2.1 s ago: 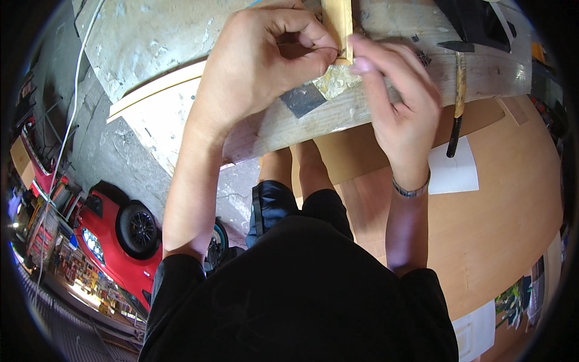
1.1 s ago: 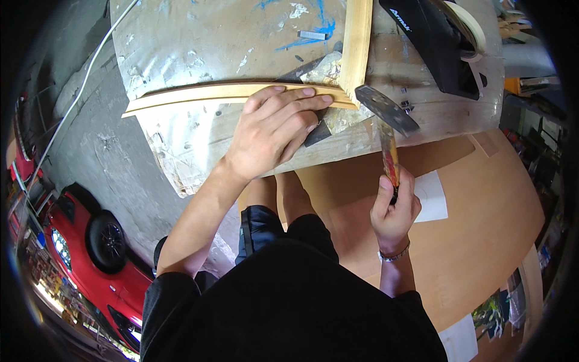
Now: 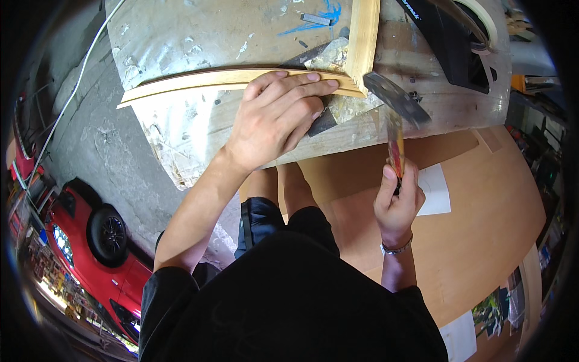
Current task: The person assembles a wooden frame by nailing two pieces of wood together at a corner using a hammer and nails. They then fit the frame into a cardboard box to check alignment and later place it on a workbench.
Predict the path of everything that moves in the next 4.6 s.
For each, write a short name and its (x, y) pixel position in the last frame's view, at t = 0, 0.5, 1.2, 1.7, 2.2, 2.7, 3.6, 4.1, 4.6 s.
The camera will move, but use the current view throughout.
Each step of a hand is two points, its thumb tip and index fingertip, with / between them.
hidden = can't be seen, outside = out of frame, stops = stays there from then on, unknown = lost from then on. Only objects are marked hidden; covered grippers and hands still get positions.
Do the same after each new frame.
hammer with worn wooden handle: (395, 134) (425, 109) (411, 59) (409, 65) (407, 67) (406, 69) (407, 66) (406, 65) (404, 63)
left hand: (313, 111)/(313, 111) (336, 100)/(333, 95) (341, 89)/(345, 81) (342, 89)/(342, 83) (347, 90)/(348, 85) (345, 90)/(347, 85) (336, 80)/(333, 67) (347, 82)/(338, 74) (352, 87)/(344, 78)
right hand: (382, 165)/(388, 157) (378, 138)/(376, 137) (365, 81)/(370, 85) stops

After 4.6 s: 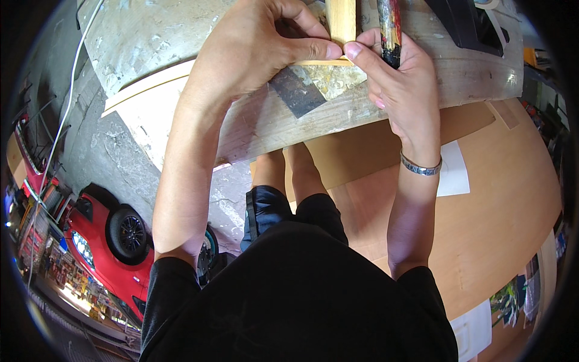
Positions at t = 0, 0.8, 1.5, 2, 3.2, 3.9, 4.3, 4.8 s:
hammer with worn wooden handle: (389, 14) (389, 14) (413, 107) (394, 100) (422, 101) (413, 99) (445, 117) (387, 95)
left hand: (335, 54)/(326, 45) (335, 55)/(322, 44) (339, 55)/(322, 46) (336, 54)/(320, 47) (344, 54)/(327, 48) (330, 49)/(322, 31) (310, 71)/(366, 21) (316, 75)/(367, 24)
right hand: (346, 47)/(358, 46) (349, 44)/(358, 48) (401, 150)/(413, 134) (398, 146)/(408, 131) (407, 150)/(416, 133) (409, 151)/(416, 133) (406, 160)/(420, 139) (397, 147)/(406, 126)

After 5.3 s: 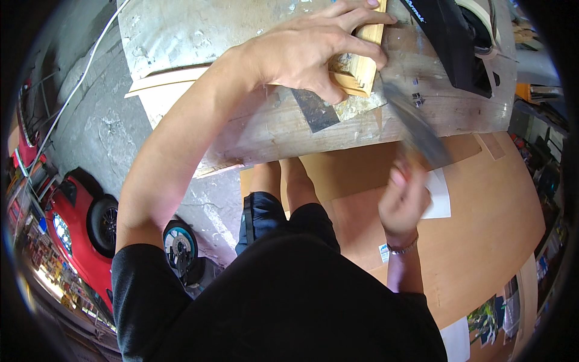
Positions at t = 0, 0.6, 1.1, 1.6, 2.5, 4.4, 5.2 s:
hammer with worn wooden handle: (409, 145) (383, 123) (398, 133) (410, 137) (420, 88) (359, 240) (359, 240)
L-shaped wooden frame: (363, 84) (362, 83) (363, 84) (363, 85) (343, 85) (93, 284) (107, 285)
left hand: (336, 98)/(387, 66) (339, 100)/(389, 69) (339, 98)/(387, 68) (336, 98)/(389, 65) (297, 90)/(291, 57) (111, 313)/(120, 306) (117, 323)/(108, 302)
right hand: (393, 166)/(398, 156) (386, 162)/(393, 152) (387, 161)/(391, 156) (386, 159)/(391, 157) (434, 123)/(451, 114) (140, 312)/(121, 310) (150, 297)/(126, 296)

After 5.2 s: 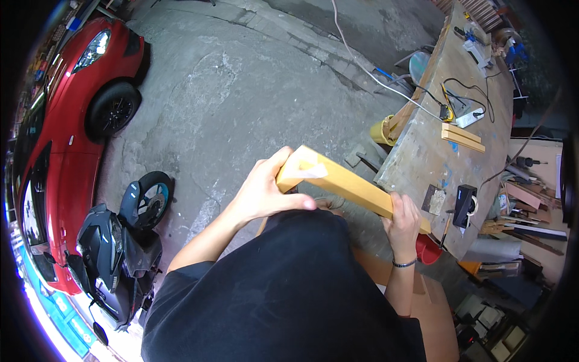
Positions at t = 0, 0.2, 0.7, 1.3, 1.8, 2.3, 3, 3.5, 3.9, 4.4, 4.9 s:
L-shaped wooden frame: (304, 163) (297, 181) (262, 184) (240, 162) (229, 105) (194, 72) (150, 64) (139, 59) (137, 52) (152, 27) outside
piece of masking tape: (313, 168) (313, 168) (279, 184) (252, 162) (222, 119) (210, 39) (153, 55) (148, 42) (144, 43) outside outside
piece of masking tape: hidden hidden (239, 116) (239, 116) (239, 116) (239, 116) (239, 116) (239, 116) (239, 116) (239, 116) (225, 83)
left hand: (316, 199)/(300, 172) (316, 204)/(306, 174) (282, 201)/(268, 178) (256, 170)/(239, 153) (237, 104)/(220, 95) (207, 67)/(190, 72) (155, 64)/(145, 63) (144, 58)/(136, 53) (142, 51)/(134, 45) (156, 28)/(149, 24) outside/(178, 1)
right hand: (379, 210)/(390, 195) (365, 211)/(378, 194) (280, 186)/(281, 178) (251, 160)/(254, 157) (223, 125)/(220, 118) (206, 29)/(195, 34) (144, 49)/(143, 47) (134, 42)/(137, 38) (134, 37)/(135, 35) (154, 11)/(157, 4) outside

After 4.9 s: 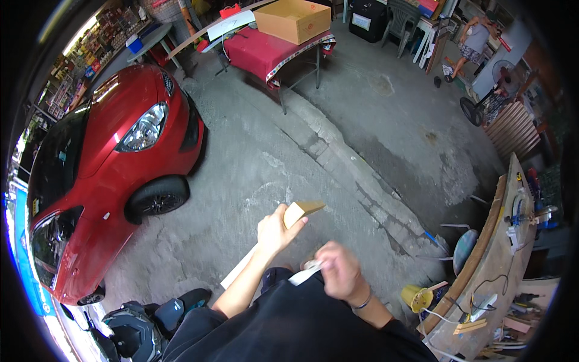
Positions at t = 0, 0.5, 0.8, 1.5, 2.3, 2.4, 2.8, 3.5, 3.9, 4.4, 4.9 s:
L-shaped wooden frame: (294, 213) (283, 100) (303, 57) (342, 22) outside outside (263, 7) stops
piece of masking tape: (316, 265) (402, 187) hidden hidden hidden hidden hidden hidden hidden hidden hidden
piece of masking tape: (302, 276) (394, 213) hidden hidden hidden hidden hidden hidden hidden hidden hidden
left hand: (304, 219)/(287, 217) (270, 96)/(287, 106) (292, 52)/(307, 60) (343, 17)/(346, 26) outside outside (276, 2)/(273, 1) (273, 7)/(272, 6) stops
right hand: (317, 259)/(322, 257) (402, 188)/(403, 187) (399, 238)/(398, 251) (462, 169)/(466, 179) (317, 11)/(319, 10) (306, 11)/(308, 10) (287, 17)/(289, 16) (282, 15)/(284, 20) stops

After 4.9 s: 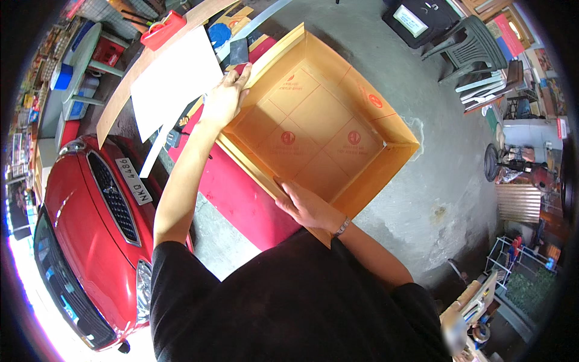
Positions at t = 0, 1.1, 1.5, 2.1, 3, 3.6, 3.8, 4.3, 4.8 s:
L-shaped wooden frame: (218, 133) (239, 120) (236, 124) (232, 133) (236, 152) (274, 177) (222, 131) (214, 121) (228, 116)
left hand: (246, 92)/(250, 66) (276, 55)/(300, 24) (274, 55)/(298, 25) (279, 43)/(272, 44) (285, 74)/(277, 54) (300, 219)/(296, 197) (304, 218)/(296, 192) (256, 143)/(216, 132) (256, 149)/(215, 134)
right hand: (276, 204)/(278, 180) (289, 223)/(281, 196) (289, 223)/(282, 195) (320, 253)/(318, 227) (325, 230)/(326, 220) (325, 224)/(328, 216) (330, 225)/(330, 214) (334, 226)/(337, 218) (339, 242)/(342, 222)

